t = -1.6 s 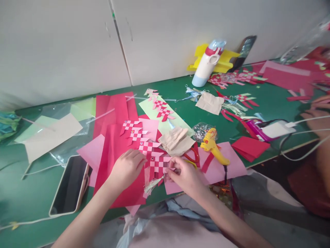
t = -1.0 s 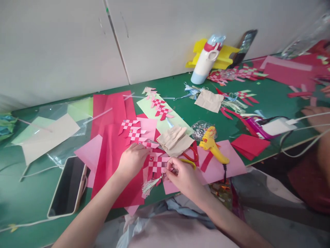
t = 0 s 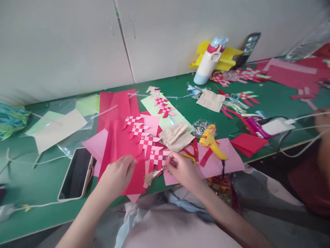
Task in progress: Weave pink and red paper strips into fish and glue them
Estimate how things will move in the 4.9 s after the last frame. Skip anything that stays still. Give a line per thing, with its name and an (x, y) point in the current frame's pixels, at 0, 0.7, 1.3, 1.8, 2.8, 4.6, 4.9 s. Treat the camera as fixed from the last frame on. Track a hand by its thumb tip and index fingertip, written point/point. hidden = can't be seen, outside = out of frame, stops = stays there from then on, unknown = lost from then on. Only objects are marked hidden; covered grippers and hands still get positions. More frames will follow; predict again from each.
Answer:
string of pink and red woven paper fish: (147, 142) (144, 143) (143, 145) (144, 145) (146, 143) (148, 104) (147, 107)
left hand: (132, 162)/(129, 171) (156, 174)/(153, 170) (162, 184)/(161, 191) (148, 193)/(143, 208) (130, 120)/(127, 111) unknown
right hand: (168, 162)/(169, 164) (163, 163)/(168, 162) (161, 164)/(166, 162) (159, 171)/(166, 159) (162, 169)/(162, 160) (159, 124)/(155, 121) (158, 126)/(157, 123)

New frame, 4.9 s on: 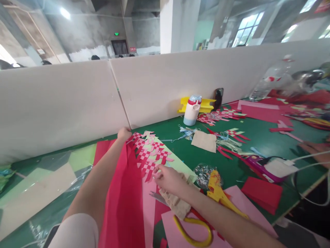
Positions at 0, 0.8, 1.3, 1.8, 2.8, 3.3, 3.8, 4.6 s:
left hand: (133, 132)/(130, 131) (132, 148)/(138, 144) (134, 142)/(131, 141) (135, 142)/(132, 143) (138, 133)/(136, 135) (138, 134)/(137, 132) (138, 138)/(135, 136) (136, 138)/(134, 137)
right hand: (157, 179)/(155, 175) (159, 183)/(156, 180) (146, 154)/(141, 151) (138, 153)/(139, 146) (140, 150)/(139, 147) (141, 139)/(146, 134) (137, 143)/(146, 142) (136, 143)/(144, 143)

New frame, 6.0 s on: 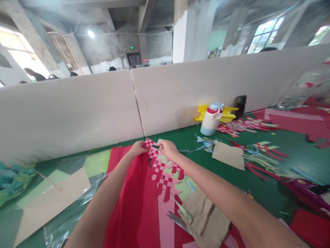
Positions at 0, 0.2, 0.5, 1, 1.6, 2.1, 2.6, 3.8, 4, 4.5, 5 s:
smartphone in a pale case: hidden hidden hidden hidden (74, 231) (74, 231) (88, 219) outside outside outside outside
left hand: (150, 146)/(149, 146) (149, 146)/(148, 144) (148, 146)/(146, 143) (144, 146)/(142, 145) (144, 175)/(142, 172) outside outside outside unknown
right hand: (160, 148)/(157, 148) (158, 151)/(155, 150) (158, 154)/(156, 154) (158, 152)/(155, 150) (169, 166)/(164, 167) (177, 242)/(164, 239) outside unknown

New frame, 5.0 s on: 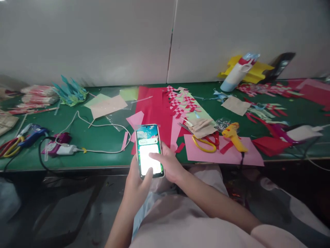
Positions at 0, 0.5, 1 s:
left hand: (150, 166)/(143, 148) (147, 166)/(143, 150) (144, 159)/(143, 145)
right hand: (149, 154)/(149, 141) (155, 159)/(150, 140) (159, 160)/(153, 141)

